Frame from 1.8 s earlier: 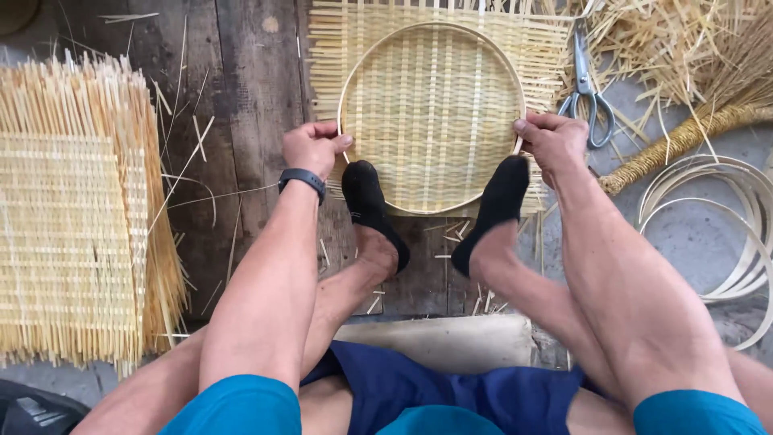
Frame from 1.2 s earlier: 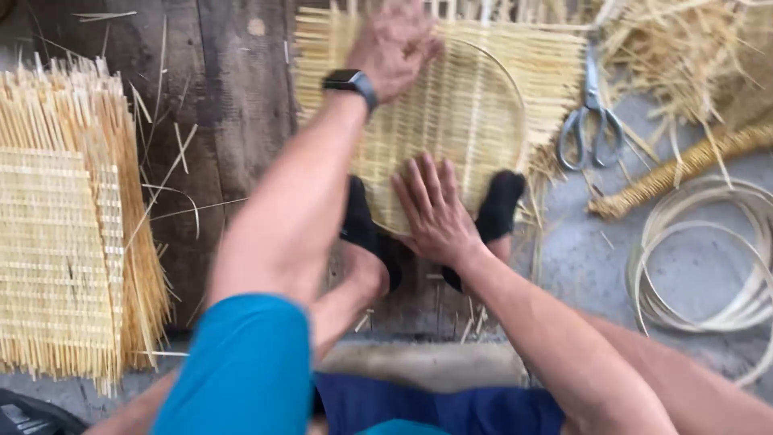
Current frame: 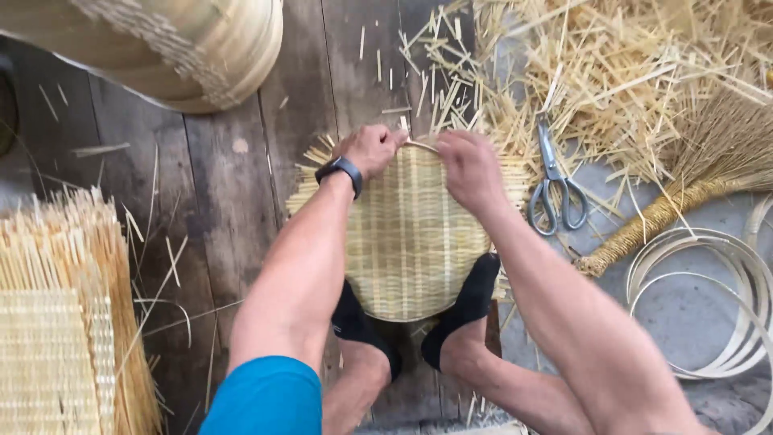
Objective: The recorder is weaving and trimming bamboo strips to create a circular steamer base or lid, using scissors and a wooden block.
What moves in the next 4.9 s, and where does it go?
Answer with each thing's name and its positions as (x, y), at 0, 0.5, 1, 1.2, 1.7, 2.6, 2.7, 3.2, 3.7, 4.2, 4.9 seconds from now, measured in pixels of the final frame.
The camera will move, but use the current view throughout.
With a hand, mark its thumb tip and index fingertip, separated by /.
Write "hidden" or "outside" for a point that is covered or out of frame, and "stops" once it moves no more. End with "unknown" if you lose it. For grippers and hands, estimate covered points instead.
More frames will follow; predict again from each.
woven bamboo mat: (408, 227) (405, 228) (403, 234) (406, 234) (408, 208) (417, 224) (413, 231) (405, 217) (415, 235) (404, 215) (398, 225)
thin bamboo hoop: (411, 232) (407, 232) (406, 231) (406, 236) (409, 212) hidden hidden hidden hidden hidden hidden
metal scissors: (553, 179) (553, 179) (553, 179) (553, 179) (553, 179) (553, 179) (553, 179) (553, 179) (550, 161) (581, 273) (519, 254)
left hand: (407, 127)/(392, 144) (397, 128)/(385, 139) (329, 151)/(333, 176) (330, 159)/(329, 179) (313, 197)/(304, 195) (295, 196)/(305, 190) (314, 198)/(309, 192) (405, 237)/(402, 230) (449, 237)/(396, 202) (451, 227)/(420, 184) (444, 230)/(412, 186)
right hand: (442, 145)/(445, 152) (458, 141)/(458, 158) (369, 135)/(381, 147) (416, 151)/(416, 141) (591, 241)/(583, 235) (534, 211)/(507, 194) (523, 219)/(517, 198) (418, 226)/(412, 178) (532, 197)/(552, 183) (554, 272)/(564, 266) (504, 262)/(530, 248)

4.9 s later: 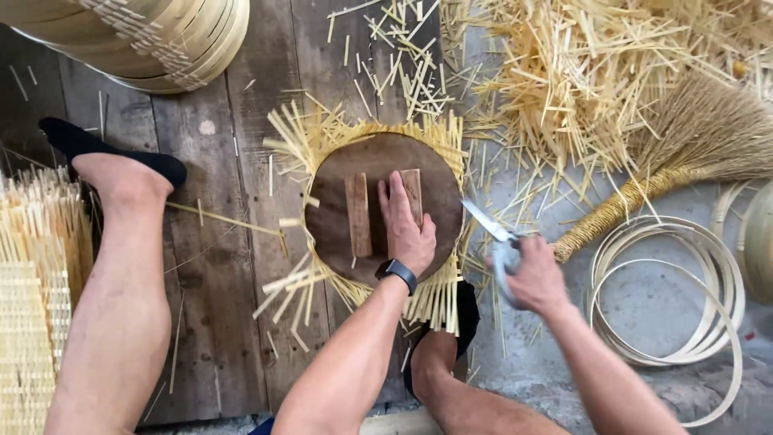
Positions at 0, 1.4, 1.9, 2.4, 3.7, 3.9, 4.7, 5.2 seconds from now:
metal scissors: (502, 243) (492, 192) (482, 178) (461, 172) (473, 182) (466, 176) (473, 190) (474, 194)
left hand: (427, 217)/(393, 172) (406, 244)/(411, 181) (397, 248)/(415, 193) (388, 253)/(416, 218) (425, 224)/(360, 186) (425, 228)/(365, 186) (426, 246)/(394, 184) (416, 255)/(400, 190)
right hand: (487, 252)/(515, 239) (502, 201)/(511, 197) (489, 190)/(507, 180) (474, 184)/(497, 165) (484, 203)/(491, 179) (480, 204)/(498, 175) (478, 207)/(507, 172) (482, 205)/(501, 193)

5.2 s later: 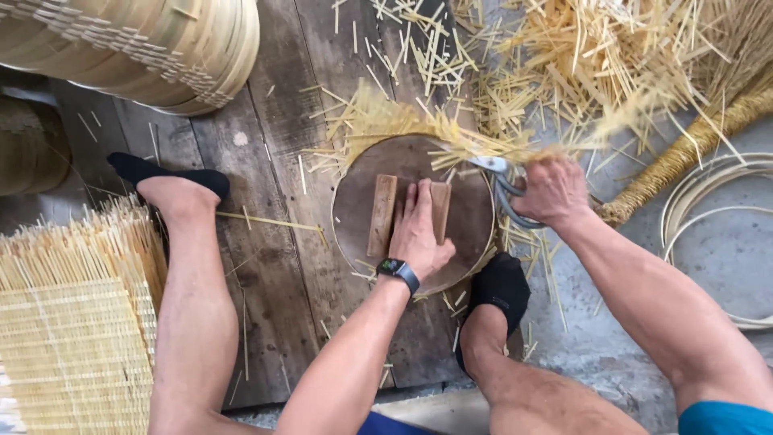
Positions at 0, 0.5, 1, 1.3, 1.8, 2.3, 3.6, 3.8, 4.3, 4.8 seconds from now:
thin bamboo hoop: (413, 214) (405, 211) (406, 207) (404, 213) (405, 221) (399, 224) (406, 225) (408, 223) (424, 206) (403, 202)
round wooden mold block: (413, 214) (405, 211) (406, 207) (404, 213) (405, 221) (399, 224) (406, 225) (407, 223) (423, 207) (403, 203)
metal scissors: (502, 173) (520, 165) (513, 165) (500, 165) (505, 166) (535, 135) (582, 143) stops
left hand: (447, 243)/(423, 178) (421, 250)/(431, 194) (415, 254)/(437, 214) (411, 264)/(431, 224) (400, 274)/(423, 250) (397, 282)/(416, 258) (333, 201)/(329, 200) (336, 203)/(330, 203) (383, 265)/(391, 263) (388, 266)/(384, 257)
right hand: (517, 183)/(537, 168) (532, 181)/(543, 163) (527, 179)/(546, 168) (520, 173)/(535, 156) (508, 175)/(530, 168) (534, 159)/(548, 159) (472, 251)/(483, 260) (478, 247)/(485, 252) (495, 239)/(492, 239) (470, 236)/(483, 217)

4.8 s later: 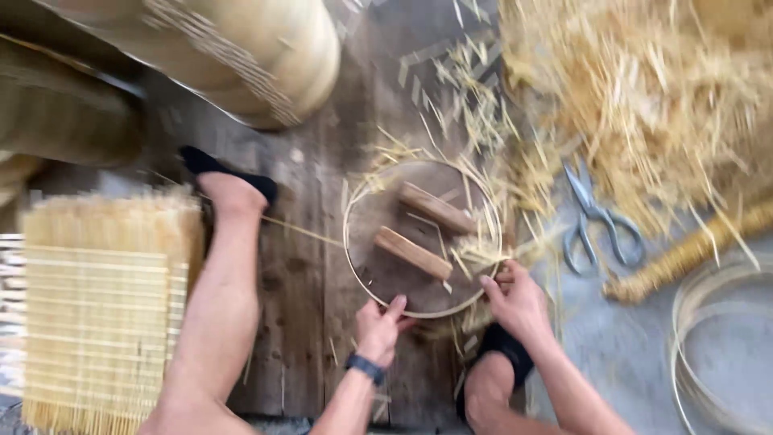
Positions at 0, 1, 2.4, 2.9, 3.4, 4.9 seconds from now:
woven bamboo mat: hidden (368, 170) (418, 45) hidden hidden hidden
thin bamboo hoop: (423, 238) (368, 170) (418, 45) hidden hidden hidden
round wooden mold block: (423, 238) (522, 295) (430, 222) stops
woven bamboo mat: (97, 320) (97, 320) (97, 320) (97, 320) (97, 320) (58, 333)
left hand: (398, 295)/(395, 286) (308, 138)/(307, 132) (338, 137)/(348, 130) unknown
right hand: (480, 280)/(494, 266) (540, 277)/(523, 263) (472, 319)/(468, 310) (474, 319)/(470, 311) (474, 319)/(470, 311) (466, 317)/(462, 309)

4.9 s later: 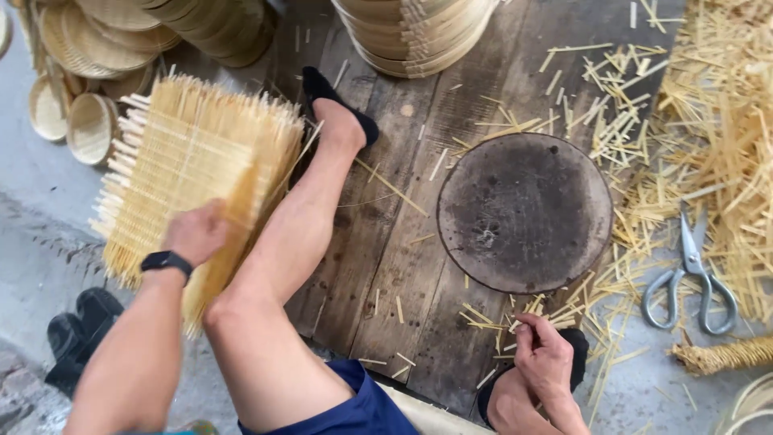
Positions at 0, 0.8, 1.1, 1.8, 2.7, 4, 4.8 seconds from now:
woven bamboo mat: (181, 193) (537, 225) (540, 221) (543, 212) (546, 211) (533, 218) (533, 218)
thin bamboo hoop: hidden hidden hidden hidden outside (541, 187) (535, 220)
left hand: (220, 217)/(216, 202) (488, 315)/(508, 296) (473, 233)/(454, 196) (486, 271)/(529, 249) (535, 285)/(549, 236) (433, 153)/(451, 158) (451, 198)/(451, 186)
right hand: (524, 323)/(523, 315) (621, 274)/(615, 269) (620, 258)/(617, 250) (632, 254)/(627, 247) outside (650, 219)/(661, 206) (619, 257)/(626, 249)

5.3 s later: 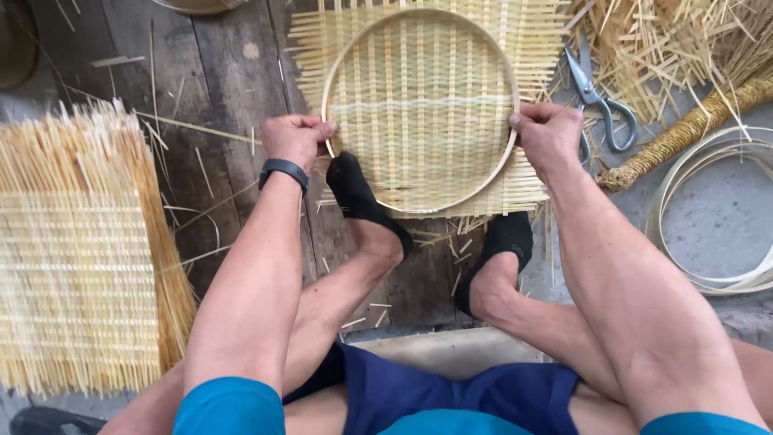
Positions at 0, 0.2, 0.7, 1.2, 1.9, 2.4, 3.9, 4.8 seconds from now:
round wooden mold block: hidden hidden hidden hidden hidden hidden (434, 89) (408, 136)
woven bamboo mat: (425, 103) (425, 103) (425, 103) (444, 90) (424, 112) (422, 122) (436, 76) (413, 142)
thin bamboo hoop: (420, 111) (417, 112) (418, 114) (441, 98) (424, 107) (423, 118) hidden hidden
left hand: (333, 122)/(324, 122) (331, 123)/(320, 117) (326, 124)/(315, 120) outside/(403, 10) (417, 3)/(411, 16) (384, 14)/(376, 35) (294, 83)/(324, 67) (402, 159)/(341, 130)
right hand: (513, 113)/(517, 107) (509, 114)/(513, 108) (498, 122)/(506, 108) (386, 203)/(387, 149) outside/(466, 14) (484, 24)/(482, 67) (600, 2)/(561, 13) (420, 141)/(401, 89)

